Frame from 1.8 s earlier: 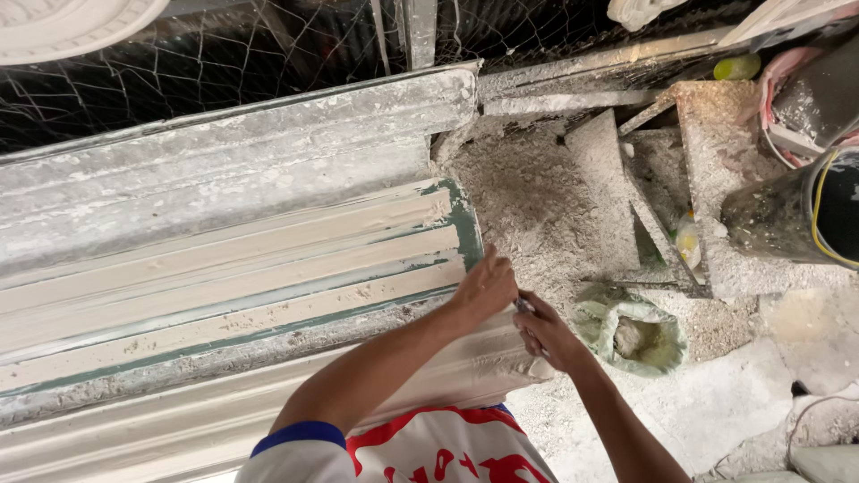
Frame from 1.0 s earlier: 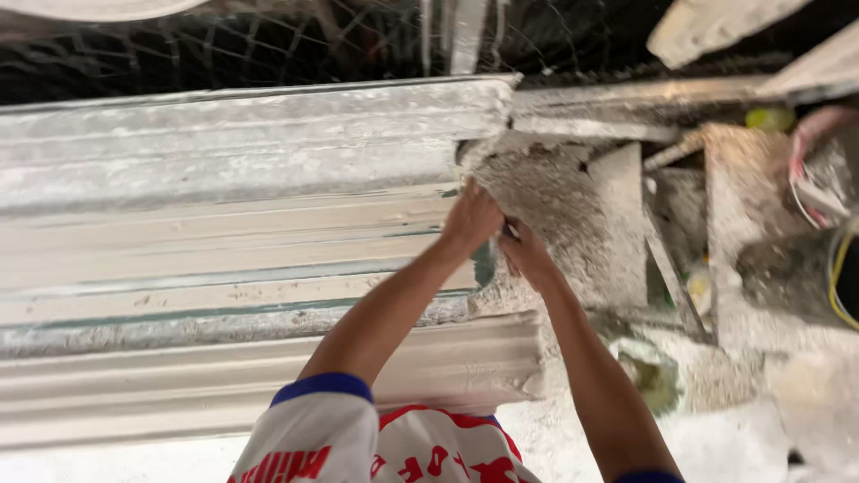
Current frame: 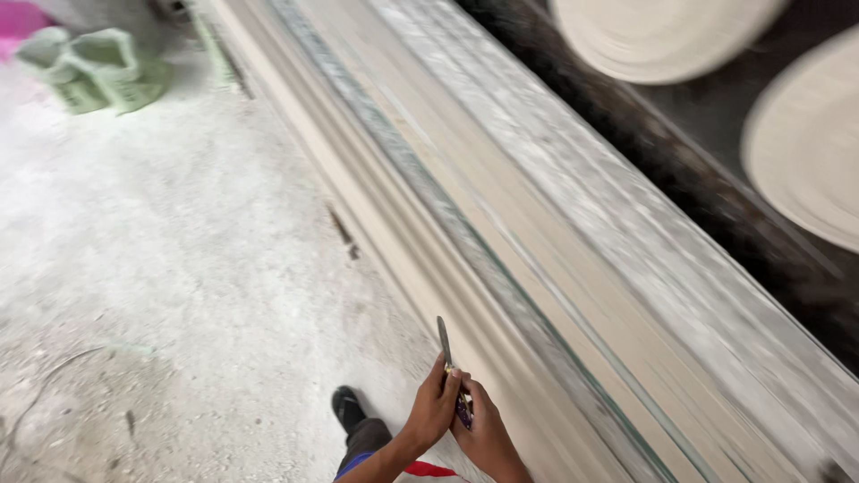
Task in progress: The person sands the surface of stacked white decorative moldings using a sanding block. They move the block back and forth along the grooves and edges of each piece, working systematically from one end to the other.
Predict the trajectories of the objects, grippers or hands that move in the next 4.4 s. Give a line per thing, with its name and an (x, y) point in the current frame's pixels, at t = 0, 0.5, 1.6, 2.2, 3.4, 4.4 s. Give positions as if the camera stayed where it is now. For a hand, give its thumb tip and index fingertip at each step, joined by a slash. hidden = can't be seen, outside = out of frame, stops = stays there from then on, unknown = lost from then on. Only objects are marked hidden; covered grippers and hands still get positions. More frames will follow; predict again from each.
metal scraper with purple handle: (451, 368) (284, 260) outside outside outside outside
left hand: (459, 375)/(454, 354) (253, 279)/(249, 249) outside outside outside outside
right hand: (452, 417)/(463, 381) (289, 279)/(294, 280) outside outside outside outside

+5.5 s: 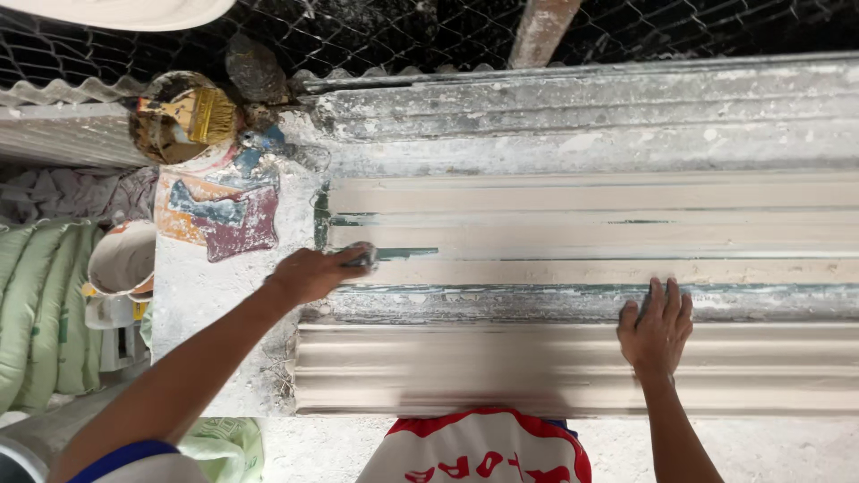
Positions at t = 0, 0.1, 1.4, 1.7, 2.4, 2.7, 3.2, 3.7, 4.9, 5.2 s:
metal scraper with purple handle: (352, 262) (365, 260) (407, 265) (406, 258) (536, 272) (457, 262) (445, 259) (523, 252) (545, 257) (682, 245)
left hand: (363, 271)/(392, 267) (374, 276)/(395, 265) (393, 272)/(430, 277) (404, 271)/(420, 257) (533, 279)/(548, 278) (446, 277)/(481, 273) (436, 272)/(473, 268) (524, 264)/(546, 267) (535, 274)/(571, 266) (682, 259)/(687, 260)
right hand: (631, 304)/(654, 280) (630, 306)/(654, 281) (617, 306)/(650, 280) (614, 304)/(650, 281) (629, 302)/(652, 276) (622, 301)/(649, 277) (617, 304)/(644, 280) (629, 297)/(656, 272) (772, 292)/(801, 263) (764, 299)/(791, 269)

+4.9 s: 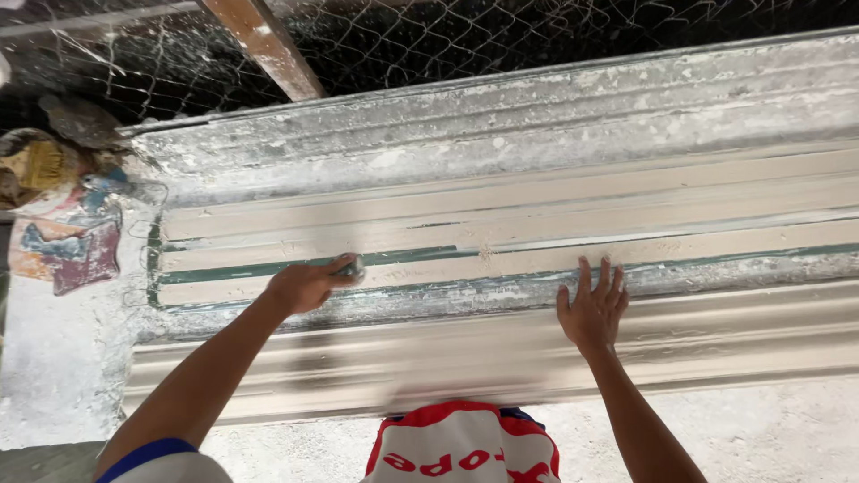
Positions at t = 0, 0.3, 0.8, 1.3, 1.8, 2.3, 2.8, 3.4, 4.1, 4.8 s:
metal scraper with purple handle: (337, 272) (472, 250) (448, 250) (472, 250) (434, 255) (461, 253) (518, 247) (636, 240) (587, 252) (611, 235)
left hand: (329, 289)/(365, 279) (472, 263)/(482, 264) (443, 264)/(461, 260) (483, 262)/(488, 244) (435, 268)/(454, 265) (448, 269)/(476, 266) (509, 261)/(531, 259) (631, 254)/(656, 254) (569, 262)/(605, 262) (607, 244)/(633, 247)
right hand: (564, 288)/(585, 257) (561, 295)/(583, 264) (598, 302)/(619, 271) (597, 303)/(620, 271) (591, 305)/(615, 278) (587, 302)/(612, 274) (595, 299)/(618, 271) (704, 300)/(710, 271) (790, 281)/(802, 255) (785, 284)/(801, 257)

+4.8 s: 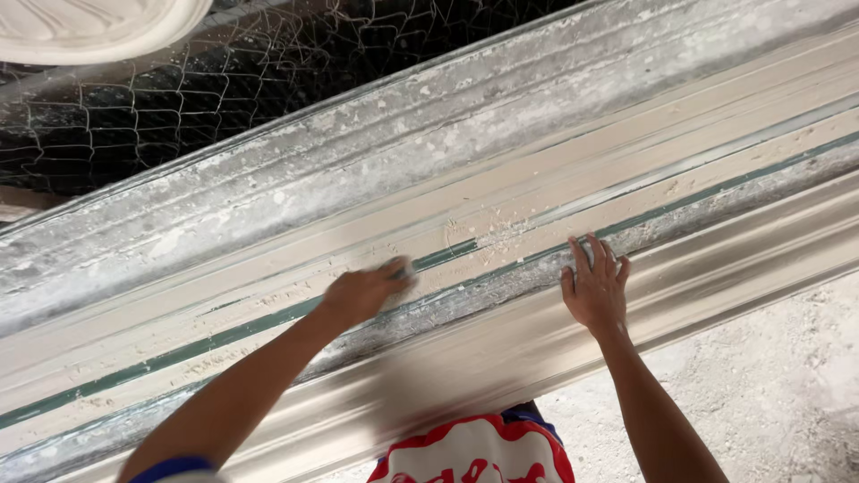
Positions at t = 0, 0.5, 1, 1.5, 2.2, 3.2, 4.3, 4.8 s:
metal scraper with purple handle: (392, 276) (409, 277) (526, 217) (473, 247) (543, 221) (497, 256) (630, 175) (660, 195)
left hand: (389, 287)/(419, 279) (396, 287)/(433, 282) (522, 235)/(542, 227) (481, 258)/(498, 250) (541, 232)/(561, 221) (487, 269)/(518, 255) (620, 188)/(647, 183) (660, 209)/(670, 192)
right hand: (568, 269)/(576, 238) (560, 271)/(566, 240) (559, 268)/(561, 241) (682, 226)/(682, 219) (670, 221)/(677, 196) (667, 222)/(676, 195) (700, 214)/(701, 187) (790, 172)/(801, 143)

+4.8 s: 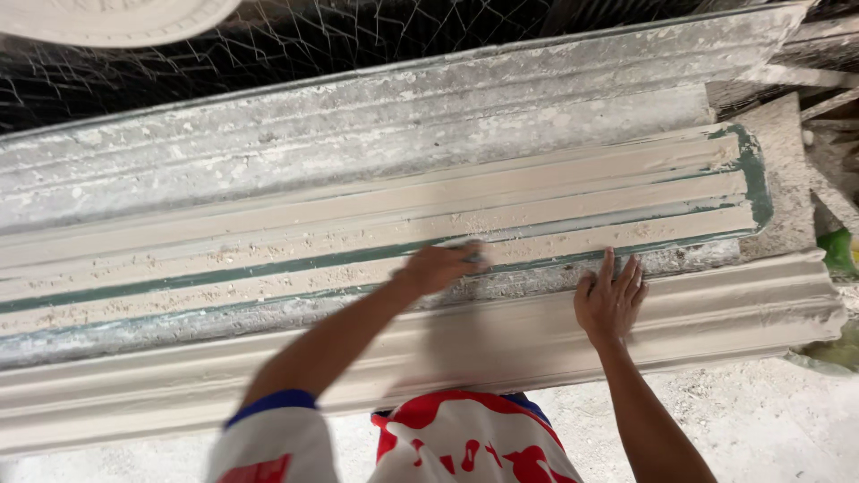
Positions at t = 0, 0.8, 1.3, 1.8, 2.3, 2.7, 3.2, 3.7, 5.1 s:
metal scraper with purple handle: (464, 259) (427, 257) (499, 246) (422, 242) (448, 243) (520, 230) (573, 233) (605, 221) (675, 227)
left hand: (457, 273)/(476, 259) (410, 266)/(448, 269) (485, 259)/(506, 260) (409, 252)/(440, 252) (437, 252)/(476, 250) (515, 237)/(537, 236) (568, 246)/(581, 246) (591, 231)/(613, 233) (657, 240)/(685, 239)
right hand: (588, 275)/(611, 249) (582, 286)/(609, 260) (587, 291)/(614, 267) (580, 277)/(608, 254) (657, 274)/(677, 246) (708, 245)/(725, 217) (712, 255)/(731, 228) (720, 253)/(740, 228) (721, 261)/(737, 237)

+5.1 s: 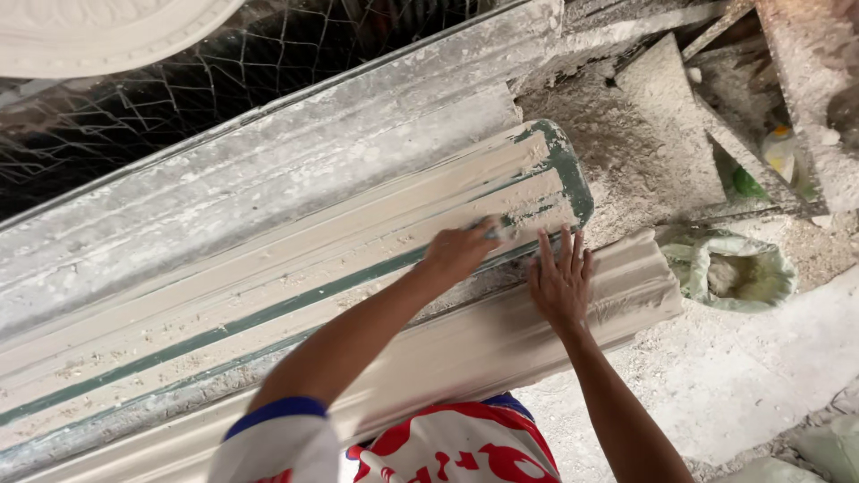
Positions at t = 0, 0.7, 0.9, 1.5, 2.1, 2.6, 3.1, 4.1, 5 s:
metal scraper with purple handle: (485, 235) (479, 234) (534, 215) (525, 208) (346, 398) outside outside outside outside
left hand: (470, 252)/(497, 244) (465, 247)/(492, 243) (538, 227)/(549, 220) (522, 221)/(540, 213) (354, 406)/(342, 370) outside outside outside outside
right hand: (532, 259)/(543, 230) (531, 260)/(551, 228) (530, 261)/(551, 230) (529, 258)/(548, 227) (526, 273)/(534, 243) outside outside outside outside

